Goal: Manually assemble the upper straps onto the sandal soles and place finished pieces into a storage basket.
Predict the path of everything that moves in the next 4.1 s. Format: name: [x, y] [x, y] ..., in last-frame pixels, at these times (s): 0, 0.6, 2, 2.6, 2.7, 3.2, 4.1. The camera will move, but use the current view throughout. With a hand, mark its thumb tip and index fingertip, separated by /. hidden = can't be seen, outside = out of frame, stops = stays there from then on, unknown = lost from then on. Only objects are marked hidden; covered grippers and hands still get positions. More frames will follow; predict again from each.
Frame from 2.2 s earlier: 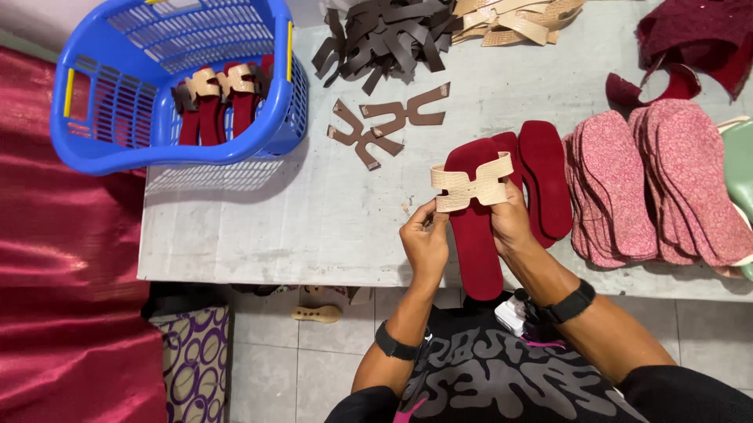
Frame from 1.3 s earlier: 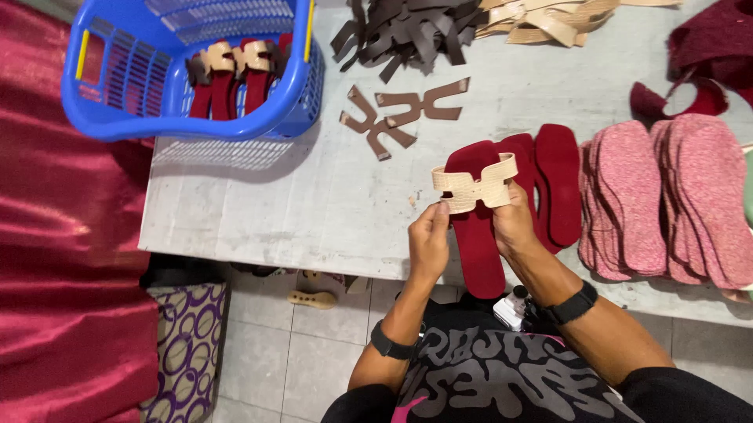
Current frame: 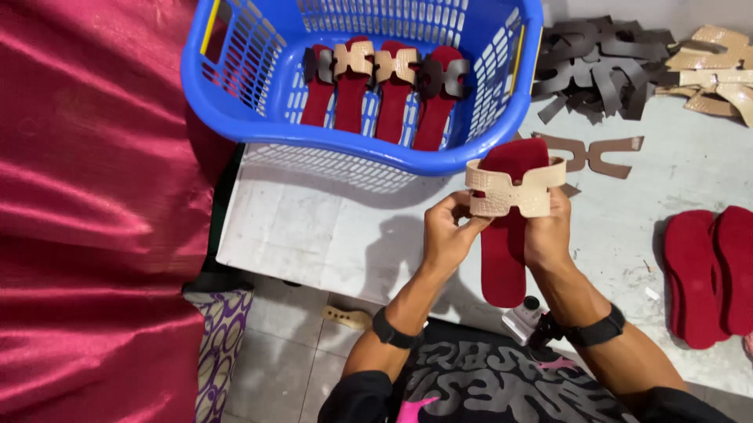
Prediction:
red sandal with cream H-strap: [508, 221] [446, 154] [308, 34] [317, 90] stops
left hand: [491, 214]/[487, 205] [417, 135]/[428, 127] [238, 32]/[231, 15] [194, 124]/[200, 112] [199, 131]/[205, 119] [236, 104]/[236, 93] [295, 63]/[296, 52]
right hand: [522, 188]/[517, 172] [444, 128]/[453, 95] outside [315, 37]/[312, 32] [325, 41]/[324, 37] [324, 43]/[316, 38] outside

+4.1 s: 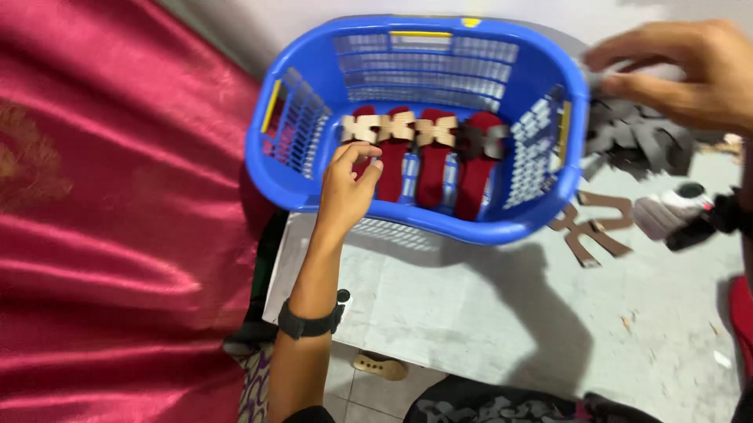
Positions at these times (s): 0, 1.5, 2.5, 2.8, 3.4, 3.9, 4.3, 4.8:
red sandal sole: [744, 325] outside outside outside outside outside outside [743, 294]
left hand: [379, 164]/[378, 152] outside/[739, 316] outside outside [736, 299]/outside [740, 296]/[736, 290] [738, 297]/[730, 294] [704, 288]/[691, 285]
right hand: [605, 89]/[592, 63] outside outside outside outside outside outside outside

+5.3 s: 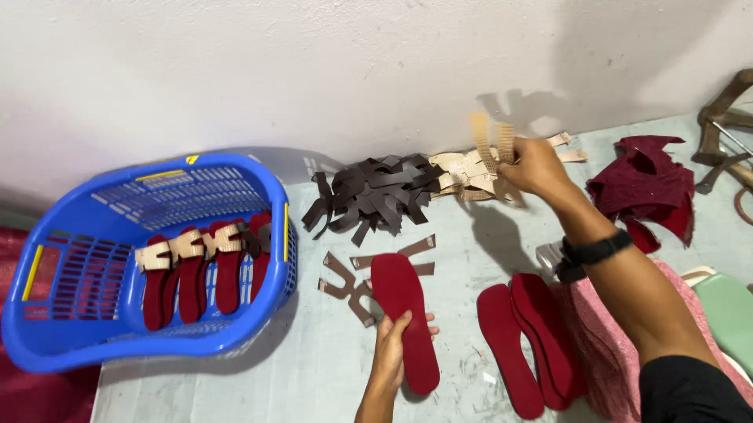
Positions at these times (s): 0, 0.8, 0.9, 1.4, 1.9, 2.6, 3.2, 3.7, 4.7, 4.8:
red sandal sole: [407, 320] [453, 340] [449, 345] [438, 371] [456, 387] [476, 408] [480, 412] [475, 413] stops
beige textured H-strap: [499, 162] [459, 301] [454, 305] [446, 340] [461, 357] [472, 375] [471, 371] [467, 373] stops
left hand: [408, 310]/[414, 303] [448, 338]/[446, 312] [433, 333]/[439, 311] [410, 352]/[442, 346] [432, 359]/[458, 356] [441, 376]/[412, 339] [449, 374]/[448, 344] [446, 368]/[450, 345] [445, 362]/[447, 349] [443, 360]/[444, 346]
right hand: [506, 163]/[505, 155] [470, 306]/[469, 301] [470, 311]/[468, 308] [499, 332]/[509, 308] [451, 374]/[458, 317] [464, 378]/[474, 340] [462, 385]/[469, 351] [456, 375]/[464, 347] [448, 376]/[462, 346] [447, 381]/[457, 347]

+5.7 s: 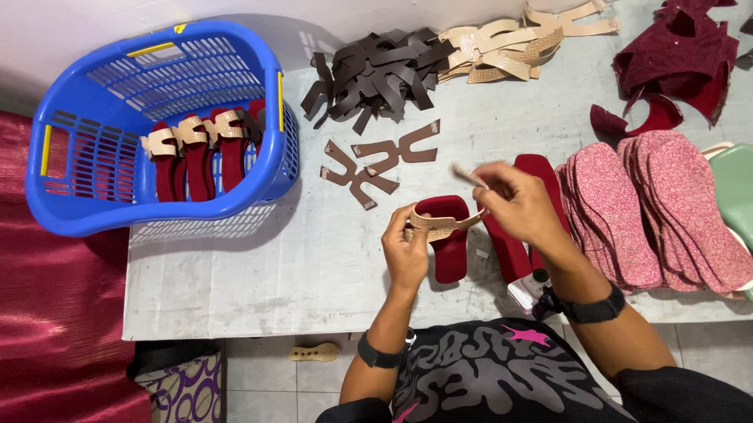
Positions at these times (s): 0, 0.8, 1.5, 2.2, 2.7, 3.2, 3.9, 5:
red sandal sole: [447, 241] [444, 260] [453, 270] [452, 274] [451, 271] [443, 264] [434, 254] [447, 242]
beige textured H-strap: [448, 226] [446, 236] [452, 243] [452, 244] [453, 243] [442, 234] [434, 223] [435, 204]
left hand: [427, 214]/[424, 205] [417, 216]/[420, 213] [424, 224]/[429, 214] [428, 228]/[437, 222] [429, 228]/[435, 221] [415, 219]/[422, 213] [410, 218]/[418, 204] [412, 203]/[415, 191]
right hand: [474, 191]/[474, 176] [462, 201]/[457, 208] [451, 210]/[451, 220] [447, 226]/[447, 228] [448, 225]/[456, 232] [454, 191]/[452, 206] [454, 177]/[447, 179] [452, 217]/[447, 201]

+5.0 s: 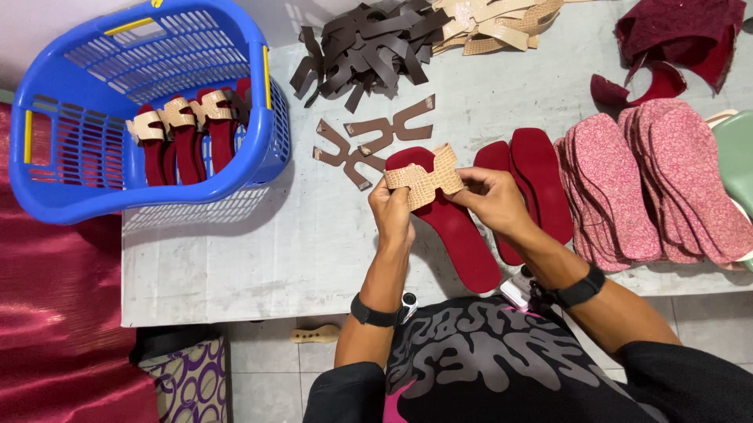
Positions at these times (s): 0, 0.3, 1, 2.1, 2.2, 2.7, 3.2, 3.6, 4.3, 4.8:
red sandal sole: [445, 220] [449, 221] [448, 220] [468, 237] [466, 236] [458, 234] [459, 231] [465, 226] [477, 215] [474, 215]
beige textured H-strap: [432, 181] [435, 183] [438, 186] [456, 206] [455, 205] [448, 202] [456, 204] [463, 195] [479, 163] [473, 165]
left hand: [408, 181]/[411, 168] [413, 183]/[414, 170] [416, 182]/[418, 171] [443, 196]/[436, 167] [437, 199]/[440, 181] [428, 202]/[431, 181] [434, 201]/[436, 179] [433, 198]/[434, 174] [442, 203]/[432, 180] [437, 204]/[431, 185]
right hand: [449, 193]/[444, 177] [448, 194]/[445, 183] [449, 194]/[441, 184] [466, 203]/[458, 207] [464, 202]/[457, 207] [451, 200]/[443, 185] [452, 203]/[448, 184] [464, 193]/[459, 179] [480, 171]/[472, 158] [475, 175]/[469, 159]

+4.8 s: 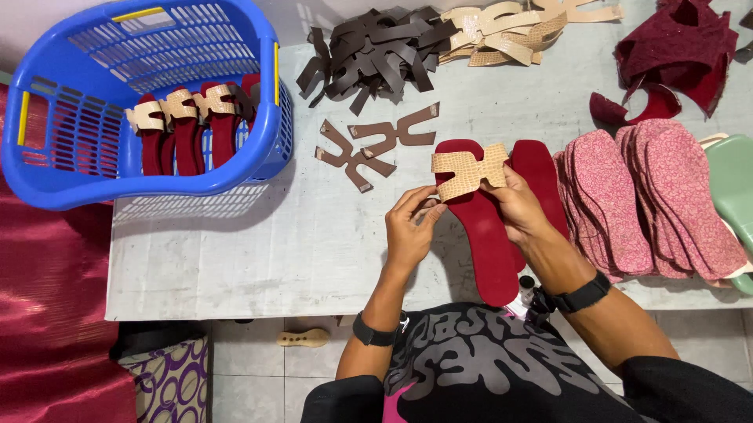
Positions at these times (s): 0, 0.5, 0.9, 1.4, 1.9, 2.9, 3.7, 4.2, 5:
red sandal sole: [479, 220] [476, 220] [470, 217] [450, 214] [443, 215] [464, 213] [466, 205] [459, 209] [456, 212]
beige textured H-strap: [480, 170] [476, 171] [471, 171] [448, 180] [445, 177] [464, 180] [472, 173] [465, 177] [460, 174]
left hand: [444, 207]/[438, 188] [440, 207]/[435, 184] [435, 204]/[433, 189] [433, 195]/[435, 189] [426, 189]/[427, 188] [443, 189]/[444, 186] [451, 193]/[457, 189] [446, 190]/[448, 185] [439, 194]/[441, 184]
right hand: [481, 181]/[475, 165] [477, 180]/[471, 164] [471, 180]/[470, 160] [455, 181]/[453, 169] [442, 197]/[449, 166] [466, 181]/[468, 163] [472, 175]/[476, 157] [464, 179]/[466, 163] [458, 179]/[460, 160]

